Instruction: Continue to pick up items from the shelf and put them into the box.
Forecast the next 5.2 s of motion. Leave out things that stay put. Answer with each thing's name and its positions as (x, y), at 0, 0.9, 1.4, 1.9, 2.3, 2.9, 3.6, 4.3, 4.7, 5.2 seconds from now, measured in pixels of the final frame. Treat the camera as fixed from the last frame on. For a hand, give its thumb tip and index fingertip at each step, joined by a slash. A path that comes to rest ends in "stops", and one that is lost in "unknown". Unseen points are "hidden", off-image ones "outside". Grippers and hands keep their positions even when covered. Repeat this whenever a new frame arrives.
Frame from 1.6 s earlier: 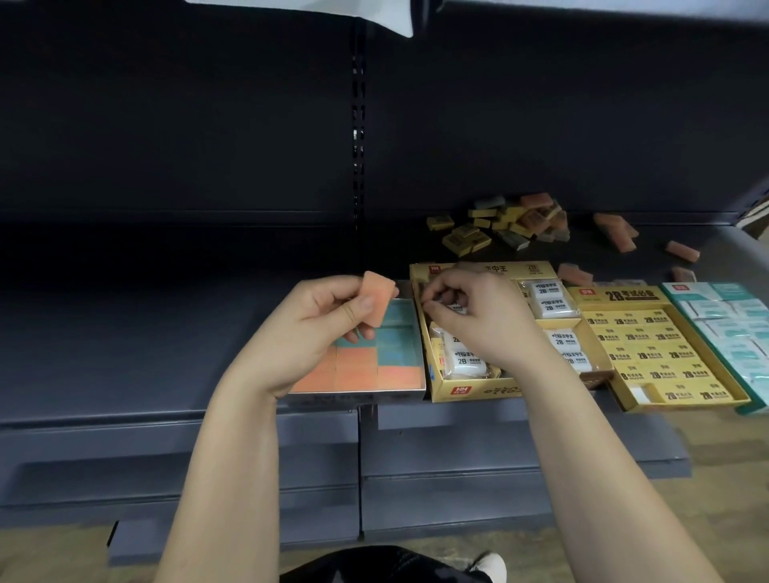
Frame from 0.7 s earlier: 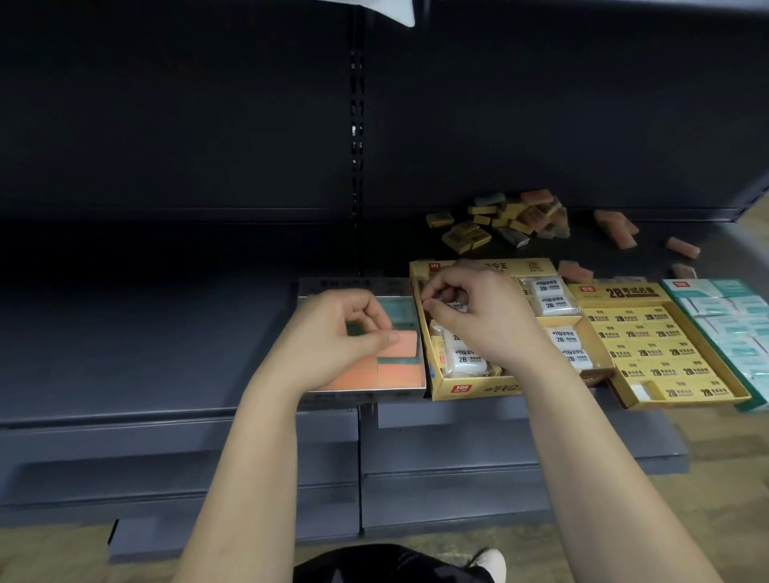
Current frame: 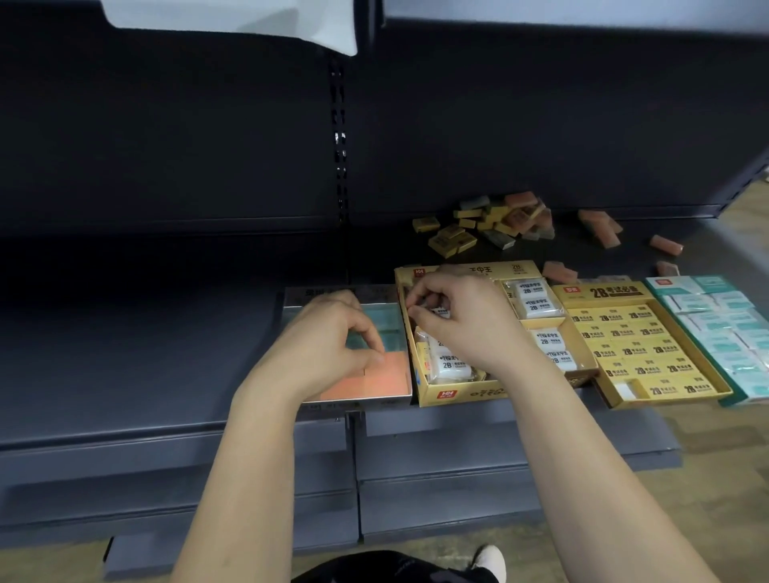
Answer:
pink eraser: hidden hidden hidden (661, 262) (671, 256) (644, 240) (496, 280) (337, 358) (299, 388) (301, 390)
pink eraser: (559, 273) (559, 273) (559, 273) (565, 264) (571, 256) (582, 242) (449, 268) (289, 299) (278, 316) (290, 313)
left hand: (386, 360)/(384, 355) (579, 239)/(574, 231) (617, 244)/(622, 246) (606, 259)/(601, 268) (606, 266)/(609, 269) (596, 211)/(597, 215) (445, 247)/(433, 252) (281, 266)/(303, 272) (265, 291)/(281, 288) (310, 321)/(299, 312)
right hand: (411, 309)/(406, 308) (626, 244)/(606, 251) (621, 273)/(603, 272) (652, 247)/(632, 247) (661, 245)/(653, 238) (636, 245)/(625, 249) (498, 286)/(484, 276) (357, 351)/(339, 343) (317, 377)/(301, 374) (338, 343)/(319, 335)

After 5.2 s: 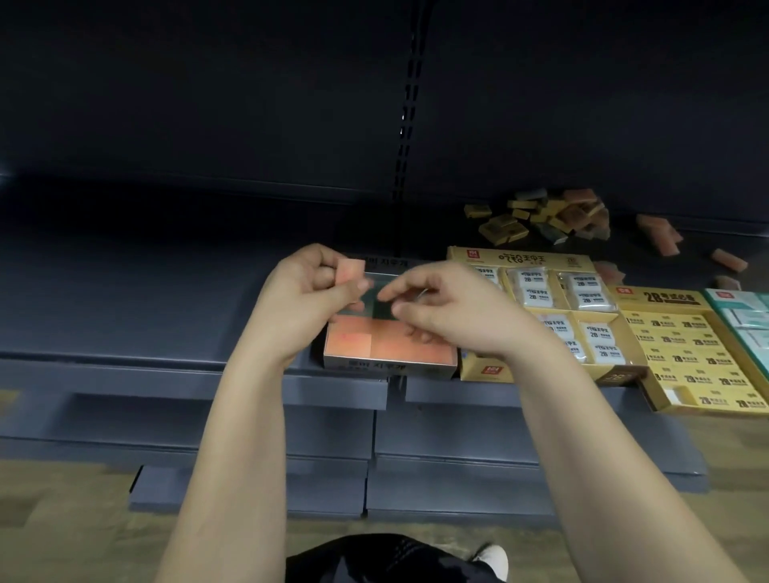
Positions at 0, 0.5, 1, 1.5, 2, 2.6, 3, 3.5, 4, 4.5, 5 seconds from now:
pink eraser: (350, 274) (396, 346) (393, 349) (388, 352) stops
teal eraser: (657, 268) (657, 268) (657, 268) (657, 268) (657, 268) (657, 268) (657, 268) (648, 277) (692, 271) (722, 267) (703, 262)
pink eraser: (608, 273) (608, 273) (608, 273) (608, 273) (608, 273) (608, 273) (608, 273) (608, 273) (605, 274) (607, 271) (642, 253)
left hand: (369, 283)/(359, 274) (404, 334)/(413, 333) (397, 343)/(400, 343) (414, 298)/(410, 296) (538, 254)/(537, 251) (625, 247)/(616, 238) (633, 252)/(624, 244) (634, 253)/(626, 247) (611, 261)/(605, 262) (606, 256)/(619, 254) (642, 232)/(652, 219)
right hand: (393, 308)/(375, 298) (446, 286)/(434, 283) (445, 287)/(434, 283) (459, 280)/(450, 277) (594, 257)/(579, 252) (652, 250)/(637, 255) (639, 260)/(611, 257) (626, 259)/(612, 271) (668, 262)/(661, 250) (700, 265)/(687, 256) (697, 255)/(674, 243)

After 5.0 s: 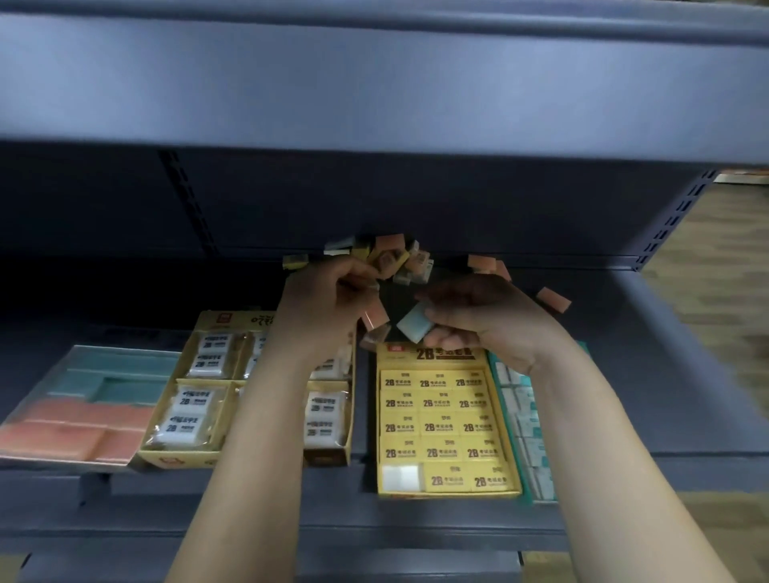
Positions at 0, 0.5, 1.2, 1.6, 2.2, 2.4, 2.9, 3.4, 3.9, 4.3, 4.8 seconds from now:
teal eraser: (416, 322) (287, 324) (98, 355) (102, 389) (100, 392) (100, 392) (100, 392) (100, 392) (100, 392) (100, 392) hidden
pink eraser: (374, 311) (220, 315) (73, 322) (51, 334) (62, 326) (77, 336) (104, 413) (113, 441) stops
left hand: (375, 288)/(381, 275) (221, 299)/(226, 296) (67, 300)/(80, 292) (51, 315)/(49, 291) (37, 324)/(61, 290) (70, 336)/(72, 297) (109, 416)/(111, 388) (115, 439)/(120, 426) (91, 417)/(93, 422) (77, 421)/(76, 426) (75, 479)/(85, 436)
right hand: (425, 312)/(416, 298) (297, 329)/(287, 312) (115, 362)/(109, 344) (108, 376)/(106, 369) (120, 377)/(101, 376) (110, 362)/(98, 362) (179, 335)/(177, 330) (176, 343)/(169, 337) stops

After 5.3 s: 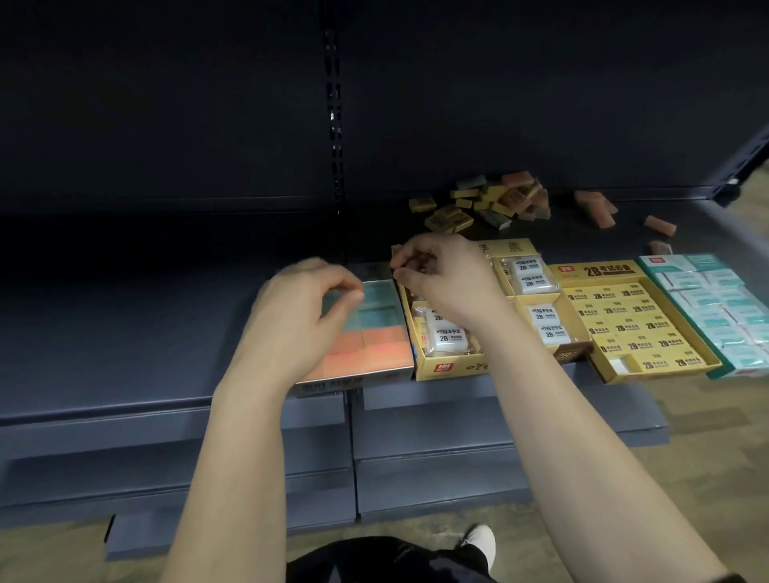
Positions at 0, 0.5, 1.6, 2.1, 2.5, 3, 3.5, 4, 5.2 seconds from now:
pink eraser: (660, 248) (660, 248) hidden (681, 239) (686, 230) (678, 233) (711, 210) (607, 239) (431, 277)
pink eraser: (600, 215) (600, 215) (600, 215) (600, 215) (603, 210) (594, 212) (617, 208) (508, 233) (303, 268)
left hand: (356, 289)/(364, 290) (407, 254)/(412, 246) (622, 219)/(603, 215) (641, 215)/(624, 207) (629, 216)/(600, 188) (616, 219)/(587, 192) (640, 210)/(632, 217) (535, 229)/(535, 230) (307, 252)/(321, 264)
right hand: (399, 272)/(391, 267) (462, 256)/(453, 252) (656, 248)/(645, 248) (676, 236)/(674, 221) (678, 231)/(688, 217) (681, 237)/(675, 231) (714, 208)/(695, 212) (607, 236)/(585, 228) (439, 274)/(434, 258)

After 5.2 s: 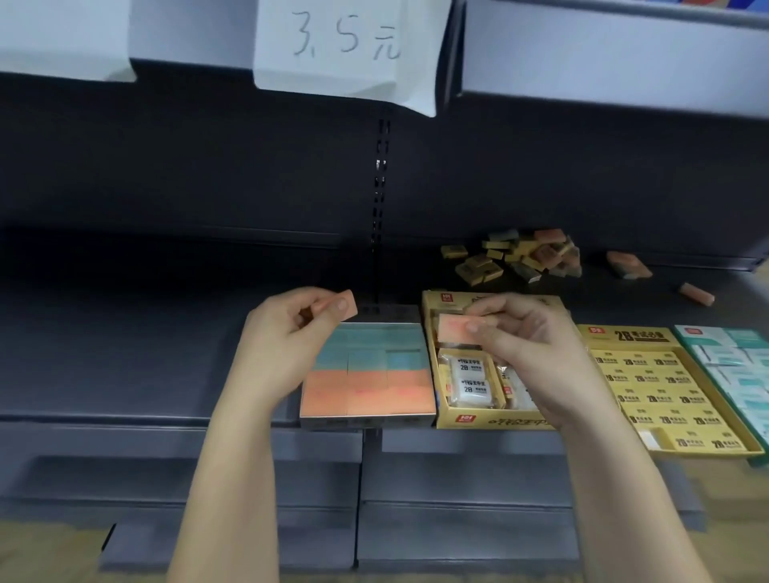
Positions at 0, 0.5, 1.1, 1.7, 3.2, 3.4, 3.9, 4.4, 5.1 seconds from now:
pink eraser: (459, 329) (351, 366) (324, 377) hidden (322, 377) stops
pink eraser: (338, 307) (312, 310) (305, 325) (367, 357) hidden (368, 377) stops
pink eraser: (563, 319) (563, 319) (563, 319) (563, 319) (563, 319) (563, 319) (563, 319) (561, 324) (615, 299)
left hand: (345, 295)/(357, 306) (318, 300)/(327, 309) (290, 310)/(319, 318) (370, 356)/(376, 353) (443, 293)/(440, 289) (492, 284)/(485, 280) (552, 281)/(539, 279) (558, 281)/(546, 275) (592, 249)/(581, 239)
right hand: (467, 327)/(464, 312) (360, 360)/(351, 356) (335, 364)/(321, 363) (412, 318)/(400, 323) (504, 304)/(492, 304) (561, 292)/(544, 293) (583, 293)/(566, 302) (566, 314)/(555, 312) (620, 293)/(611, 293)

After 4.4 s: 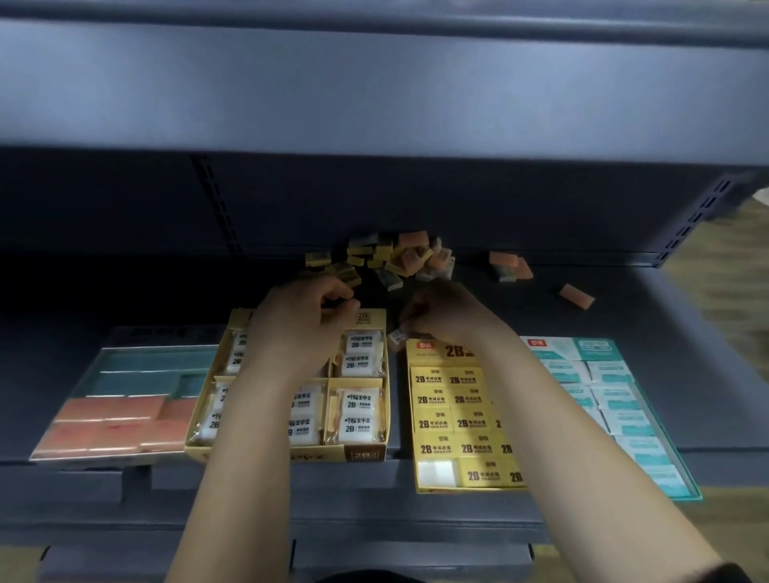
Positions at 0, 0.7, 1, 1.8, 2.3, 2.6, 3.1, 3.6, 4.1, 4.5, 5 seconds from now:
pink eraser: (400, 337) (455, 308) (479, 312) (492, 304) (451, 296) (361, 295) (220, 326) (221, 344) (159, 370) (161, 406) (171, 410)
pink eraser: (412, 239) (412, 239) (415, 240) (422, 241) (401, 231) (316, 257) (202, 315) (162, 332) (131, 339) (116, 349) (119, 357)
left hand: (354, 295)/(353, 288) (427, 254)/(422, 243) (423, 238)/(424, 231) (422, 243)/(417, 235) (410, 230)/(401, 222) (320, 264)/(322, 252) (192, 326)/(200, 296) (146, 347)/(156, 316) (114, 353)/(126, 323) (101, 365)/(110, 333) (103, 376)/(115, 343)
right hand: (403, 326)/(395, 323) (457, 302)/(450, 301) (484, 303)/(480, 312) (498, 297)/(493, 298) (455, 304)/(454, 291) (364, 298)/(368, 293) (228, 334)/(241, 317) (226, 338)/(208, 324) (164, 371)/(139, 340) (169, 397)/(134, 387) (174, 397)/(142, 387)

